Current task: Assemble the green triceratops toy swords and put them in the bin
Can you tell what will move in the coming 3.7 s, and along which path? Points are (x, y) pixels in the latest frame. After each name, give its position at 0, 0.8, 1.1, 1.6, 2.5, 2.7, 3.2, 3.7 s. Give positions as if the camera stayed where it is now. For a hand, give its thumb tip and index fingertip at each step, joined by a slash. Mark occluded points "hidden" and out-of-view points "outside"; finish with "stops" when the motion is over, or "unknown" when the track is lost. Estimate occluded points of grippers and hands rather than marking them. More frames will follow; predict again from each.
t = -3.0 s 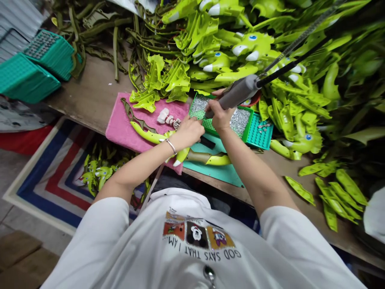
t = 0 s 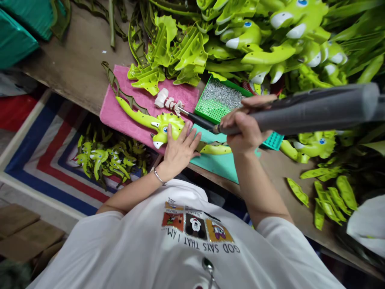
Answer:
grey electric screwdriver: (295, 114) (253, 121) (275, 87) (259, 85) (302, 106) (286, 149) (263, 152) hidden
right hand: (240, 111)/(243, 107) (212, 132)/(215, 123) (236, 87)/(240, 82) (220, 85)/(223, 86) (246, 105)/(250, 99) (229, 145)/(235, 135) (213, 148)/(221, 143) unknown

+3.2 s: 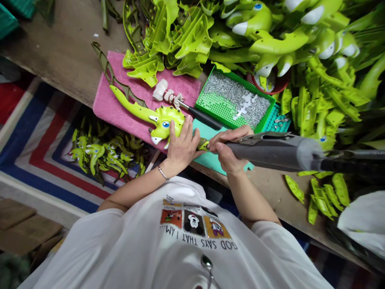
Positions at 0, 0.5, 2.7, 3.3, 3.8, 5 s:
grey electric screwdriver: (271, 151) hidden (325, 144) (311, 99) (291, 77) (291, 77)
green triceratops toy sword: (167, 125) (165, 124) (165, 124) (163, 127) (123, 167) (147, 163)
cloth-wrapped hammer with black handle: (186, 107) (186, 107) (186, 107) (186, 107) (186, 107) (186, 157)
left hand: (204, 146)/(199, 131) (201, 148)/(195, 131) (212, 154)/(218, 134) (144, 122)/(160, 100) (109, 171)/(102, 148) (141, 174)/(135, 155)

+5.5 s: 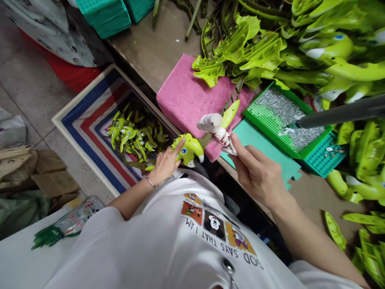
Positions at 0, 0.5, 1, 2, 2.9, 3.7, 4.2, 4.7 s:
green triceratops toy sword: (188, 150) (178, 154) (173, 155) (173, 107) (225, 123) (218, 124) (179, 148) (187, 147)
cloth-wrapped hammer with black handle: (232, 149) (241, 143) (251, 124) (251, 131) (251, 131) (251, 131) (242, 125) (237, 140)
left hand: (177, 159)/(181, 140) (168, 162)/(172, 143) (160, 163)/(165, 142) (185, 131)/(182, 135) (231, 143)/(234, 142) (228, 143)/(222, 140) (172, 155)/(172, 136) (176, 152)/(184, 138)
right hand: (231, 158)/(225, 134) (239, 152)/(237, 133) (246, 134)/(249, 115) (302, 131)/(290, 128) (314, 128)/(306, 126) (236, 152)/(236, 155) (239, 131)/(240, 121) (236, 146)/(233, 128)

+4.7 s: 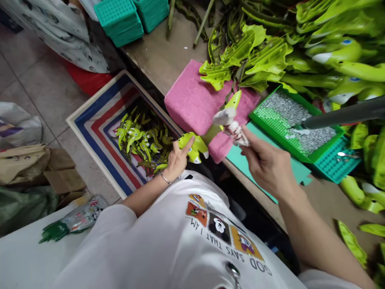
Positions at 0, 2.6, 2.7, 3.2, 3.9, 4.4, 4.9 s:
green triceratops toy sword: (192, 148) (133, 131) hidden hidden hidden hidden hidden
cloth-wrapped hammer with black handle: (244, 140) (237, 121) (228, 117) (220, 93) (221, 92) (258, 84) (258, 84)
green half shell with olive blade: hidden hidden hidden (213, 68) (210, 62) (210, 65) (260, 150)
left hand: (182, 153)/(190, 139) (141, 120)/(136, 116) (139, 112)/(131, 107) (197, 67)/(208, 65) (210, 57)/(211, 38) (206, 62)/(208, 37) (238, 160)/(252, 153)
right hand: (243, 146)/(239, 129) (234, 130)/(231, 116) (227, 126)/(221, 112) (216, 97)/(207, 90) (214, 96)/(206, 88) (227, 73)/(219, 70) (278, 153)/(277, 134)

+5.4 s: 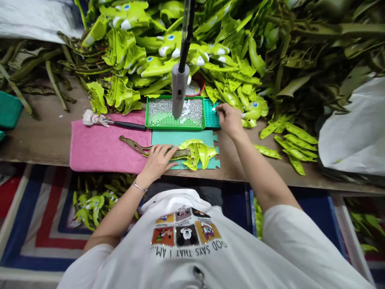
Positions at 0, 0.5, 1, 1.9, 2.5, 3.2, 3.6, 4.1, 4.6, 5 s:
left hand: (176, 161)/(177, 148) (180, 159)/(182, 148) (181, 158)/(181, 148) (182, 158)/(182, 149) (182, 158)/(182, 149) (188, 166)/(186, 163) (185, 160)/(185, 164) (192, 159)/(192, 160) (187, 166)/(190, 159) (188, 166)/(189, 161)
right hand: (220, 112)/(215, 109) (202, 153)/(206, 149) (212, 129)/(207, 129) (197, 160)/(200, 158) (185, 173)/(180, 172) (196, 170)/(197, 171) (197, 166)/(195, 169) (198, 161)/(196, 158) (198, 162)/(194, 155) (198, 162)/(193, 156)

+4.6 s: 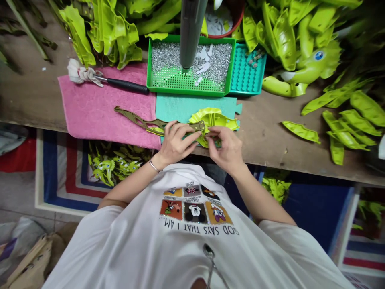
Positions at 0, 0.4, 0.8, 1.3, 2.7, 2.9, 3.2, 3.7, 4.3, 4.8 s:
left hand: (195, 142)/(199, 135) (195, 143)/(198, 137) (194, 144)/(203, 139) (191, 144)/(202, 141) (195, 157)/(206, 148) (195, 156)/(206, 148) (199, 154)/(205, 143) (200, 149)/(205, 143) (196, 152)/(205, 142) (203, 156)/(206, 142)
right hand: (209, 139)/(205, 130) (209, 139)/(203, 131) (213, 144)/(211, 140) (210, 147)/(210, 145) (212, 143)/(219, 145) (212, 143)/(219, 143) (213, 144)/(222, 144) (213, 144)/(221, 144) (207, 142)/(215, 145) (225, 127)/(225, 130)

